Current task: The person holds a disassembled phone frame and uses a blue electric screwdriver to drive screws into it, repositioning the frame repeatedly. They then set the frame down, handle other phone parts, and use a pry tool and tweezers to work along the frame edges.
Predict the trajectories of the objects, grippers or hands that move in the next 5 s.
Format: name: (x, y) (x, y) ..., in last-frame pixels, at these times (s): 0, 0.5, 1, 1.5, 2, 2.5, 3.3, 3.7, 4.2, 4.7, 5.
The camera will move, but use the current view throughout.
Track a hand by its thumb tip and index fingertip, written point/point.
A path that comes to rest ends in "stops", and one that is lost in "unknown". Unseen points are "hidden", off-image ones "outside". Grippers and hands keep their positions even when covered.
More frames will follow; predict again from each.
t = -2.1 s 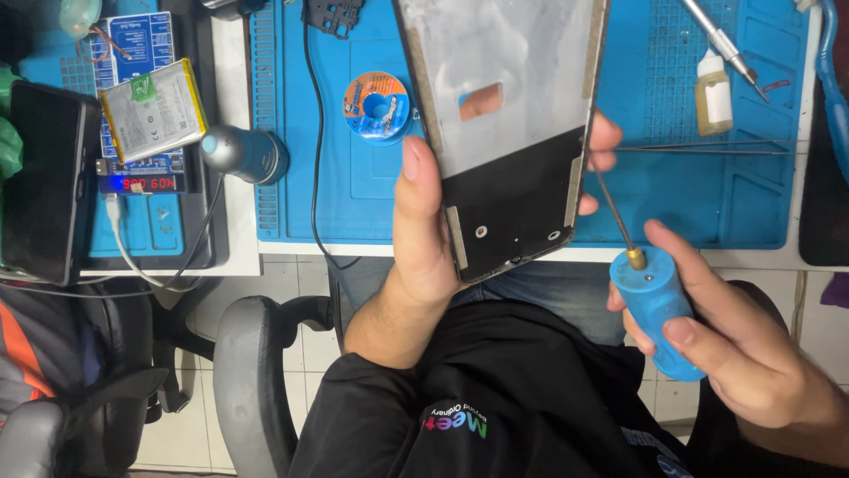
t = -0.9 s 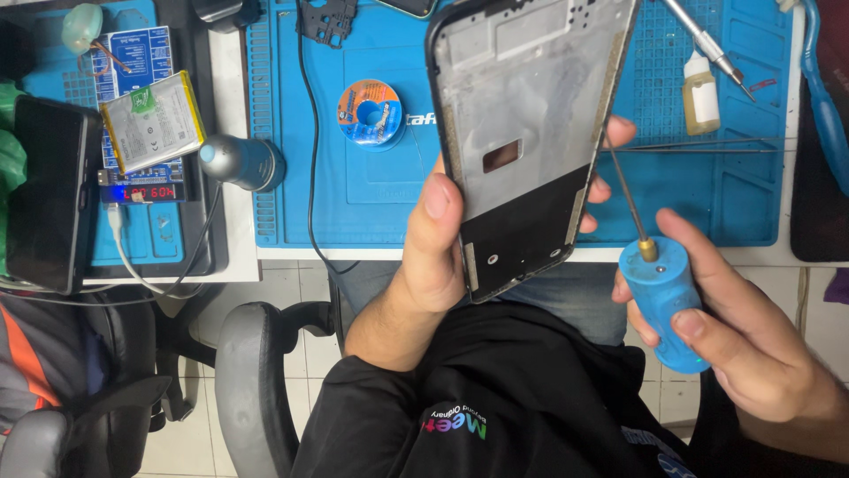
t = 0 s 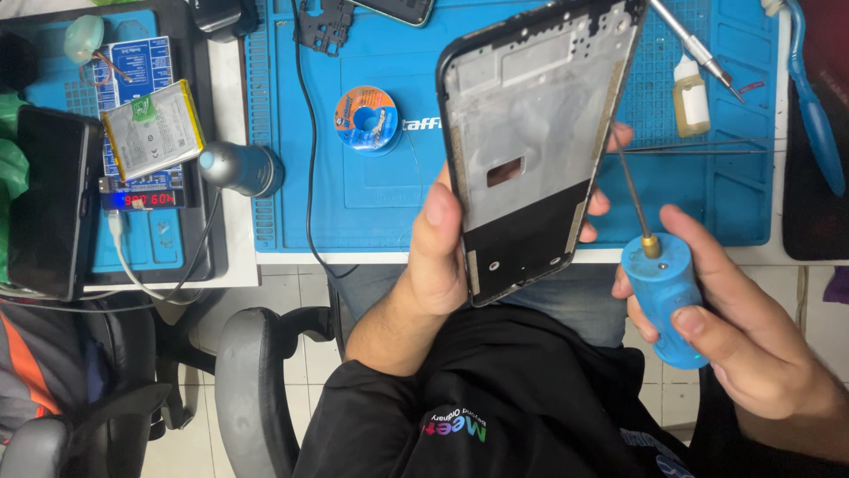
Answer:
disassembled phone frame: (531, 149) (533, 180) (520, 188) (528, 201) (466, 221) (417, 236) (431, 231) (442, 235) (454, 246) (512, 290) (493, 234)
blue electric screwdriver: (667, 297) (684, 275) (665, 303) (674, 298) (674, 297) (707, 297) (696, 273) (691, 264) (690, 257) (640, 180) (653, 177)
left hand: (435, 190)/(564, 114) (435, 208)/(562, 116) (428, 179)/(538, 82) (452, 198)/(545, 86) (391, 172)/(536, 101) (390, 155)/(527, 152) (404, 148)/(532, 148) (421, 156)/(542, 150) (438, 175)/(556, 160) (555, 210)/(586, 227) (542, 246)/(598, 182)
right hand: (681, 315)/(658, 214) (708, 286)/(689, 188) (680, 324)/(653, 225) (692, 316)/(665, 215) (686, 317)/(670, 225) (725, 330)/(707, 241) (713, 305)/(697, 216) (708, 296)/(695, 204) (705, 290)/(693, 198) (610, 247)/(606, 143) (617, 195)/(614, 112)

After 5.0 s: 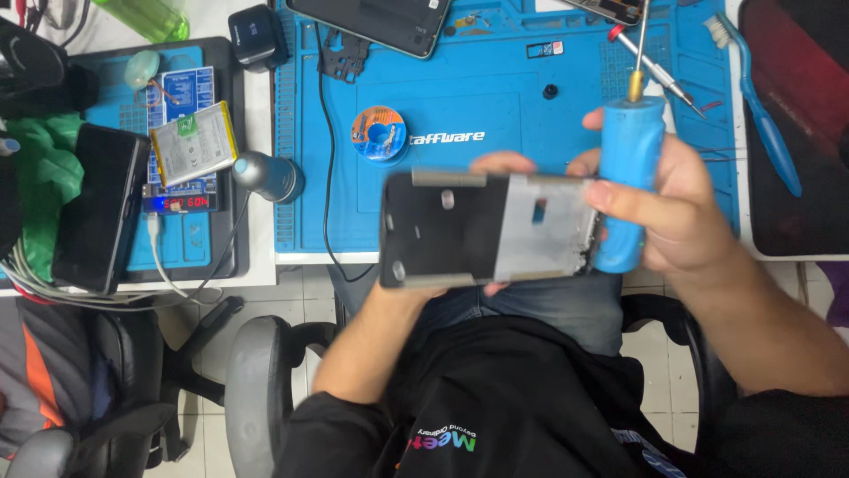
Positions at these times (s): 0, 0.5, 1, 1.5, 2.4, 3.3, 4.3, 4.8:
disassembled phone frame: (488, 228) (399, 134) (386, 133) (385, 133) (362, 139) (382, 140) (420, 140) (438, 140)
blue electric screwdriver: (627, 179) (608, 282) (603, 314) (606, 302) (599, 283) (599, 275) (602, 257) (612, 248)
left hand: (528, 223)/(575, 175) (324, 181)/(462, 128) (304, 185)/(435, 113) (302, 186)/(434, 120) (302, 215)/(433, 130) (304, 201)/(453, 135) (349, 200)/(490, 132) (369, 211)/(496, 139)
right hand: (597, 195)/(591, 126) (641, 265)/(559, 243) (617, 307)/(560, 285) (616, 301)/(564, 275) (605, 293)/(564, 254) (607, 288)/(567, 243) (612, 267)/(569, 223) (622, 261)/(579, 212)

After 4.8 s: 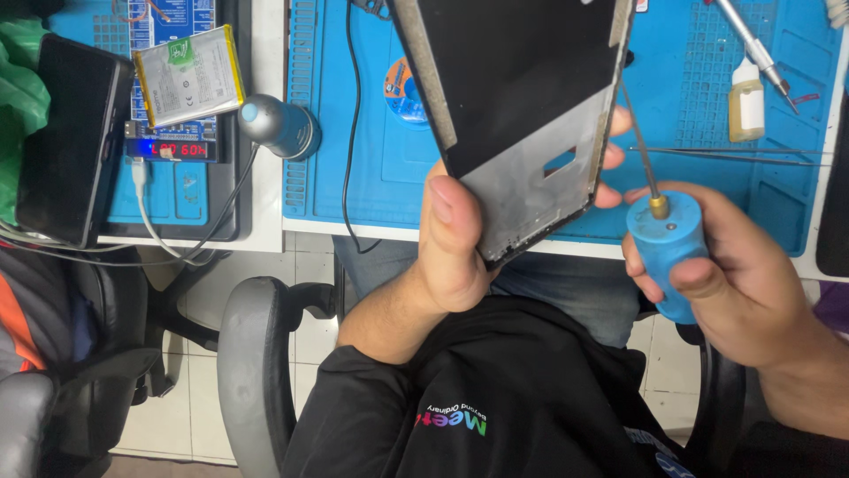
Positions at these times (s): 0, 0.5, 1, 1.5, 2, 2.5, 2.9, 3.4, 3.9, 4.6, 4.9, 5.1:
disassembled phone frame: (517, 113) (529, 135) (507, 125) (532, 132) (553, 138) (538, 166) (538, 166) (543, 171) (531, 179) (514, 190) (503, 203) (489, 207)
blue electric screwdriver: (671, 252) (703, 223) (672, 287) (668, 281) (696, 260) (718, 269) (743, 265) (734, 249) (787, 195) (784, 211) (787, 205) (784, 211)
left hand: (434, 200)/(574, 117) (431, 238)/(582, 129) (451, 150)/(569, 127) (415, 120)/(557, 77) (441, 113)/(577, 75) (441, 118)/(584, 112) (448, 123)/(569, 73) (457, 121)/(562, 70) (465, 117)/(567, 80) (443, 131)/(548, 89) (442, 138)/(554, 98) (428, 131)/(547, 111)
right hand: (688, 271)/(634, 205) (728, 206)/(670, 163) (703, 298)/(631, 241) (686, 290)/(628, 239) (711, 273)/(654, 214) (735, 283)/(677, 216) (740, 279)/(693, 206) (733, 263)/(697, 196) (731, 233)/(740, 154) (746, 253)/(751, 163) (746, 256)/(755, 164) (733, 261)/(748, 170)

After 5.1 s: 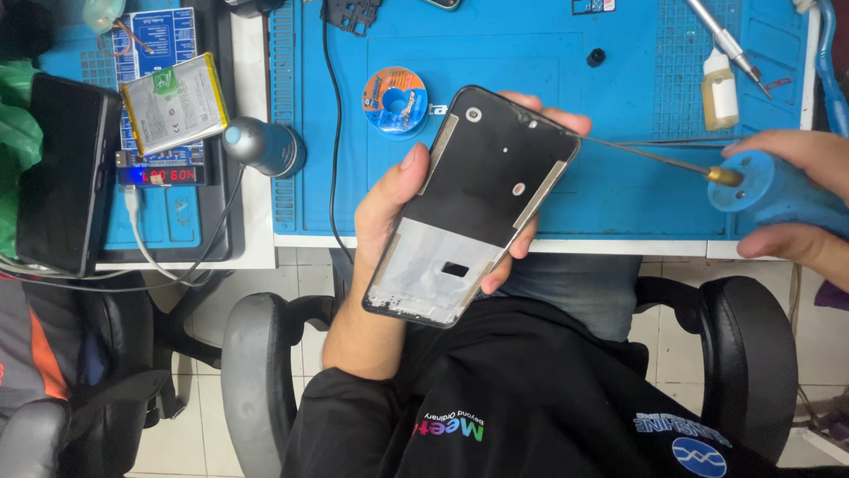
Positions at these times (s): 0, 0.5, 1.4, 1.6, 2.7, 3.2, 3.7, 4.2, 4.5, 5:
disassembled phone frame: (471, 207) (468, 203) (478, 201) (478, 202) (453, 196) (455, 197) (462, 195) stops
blue electric screwdriver: (772, 193) (773, 193) (756, 182) (749, 181) (744, 186) (745, 185) (745, 180) (741, 177) (734, 175) (727, 175)
left hand: (405, 137)/(521, 110) (406, 133)/(518, 112) (419, 127)/(530, 104) (420, 129)/(528, 108) (371, 130)/(489, 92) (377, 135)/(493, 101) (390, 128)/(504, 98) (395, 125)/(508, 97) stops
right hand: (726, 245)/(734, 155) (734, 246)/(739, 161) (723, 236)/(724, 145) (716, 236)/(716, 143) (732, 232)/(728, 151) (729, 232)/(729, 146) (723, 227)/(724, 141) (723, 227)/(720, 144) (725, 226)/(718, 144) (717, 224)/(710, 139)

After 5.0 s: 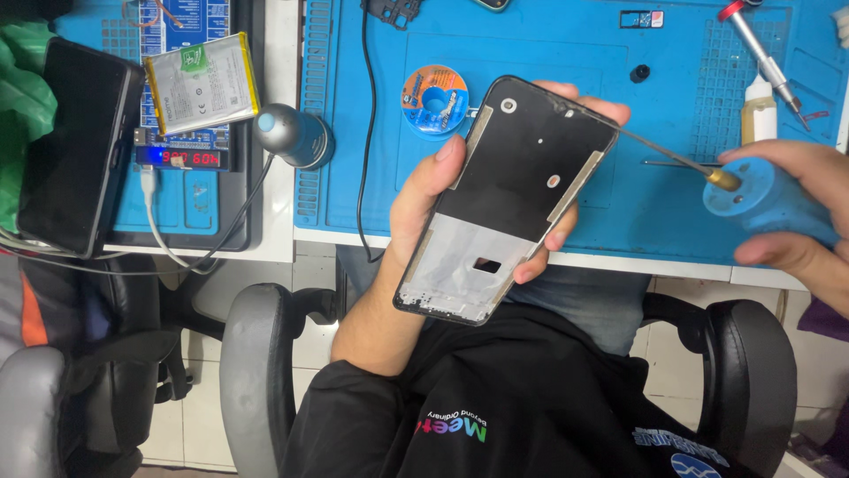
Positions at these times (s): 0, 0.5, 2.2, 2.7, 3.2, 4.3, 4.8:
disassembled phone frame: (504, 202) (500, 194) (485, 168) (508, 169) (446, 113) (489, 153) (489, 153)
blue electric screwdriver: (765, 203) (768, 204) hidden hidden outside stops
small black cap: (639, 73) (639, 73) (639, 73) (639, 73) (639, 73) (646, 63) (710, 67)
left hand: (447, 125)/(556, 105) (436, 130)/(548, 96) (425, 138)/(473, 73) (550, 228)/(433, 144) (346, 96)/(458, 15) (590, 64)/outside unknown

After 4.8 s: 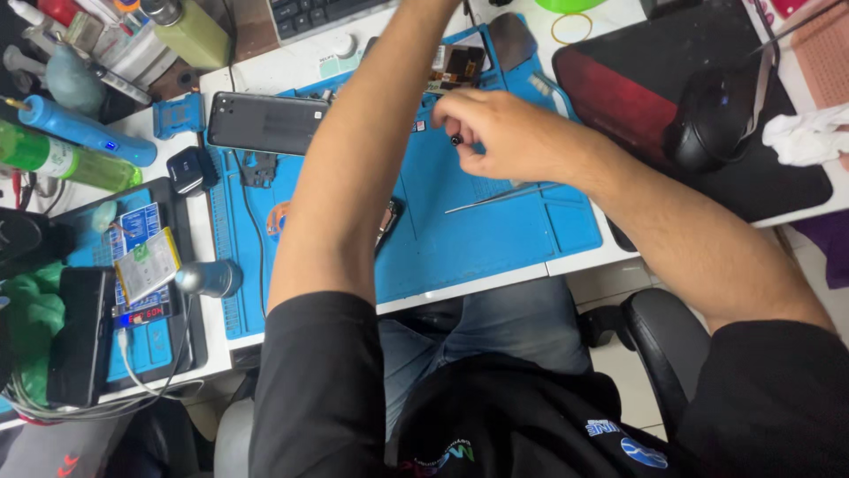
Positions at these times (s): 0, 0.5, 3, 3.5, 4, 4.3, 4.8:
small black cap: (456, 138) (456, 89) hidden hidden hidden hidden hidden
right hand: (460, 152)/(438, 126) (477, 102)/(475, 52) (549, 48)/(552, 33) (539, 62)/(544, 24) (508, 108)/(508, 69) (511, 127)/(512, 102) (574, 100)/(587, 72)

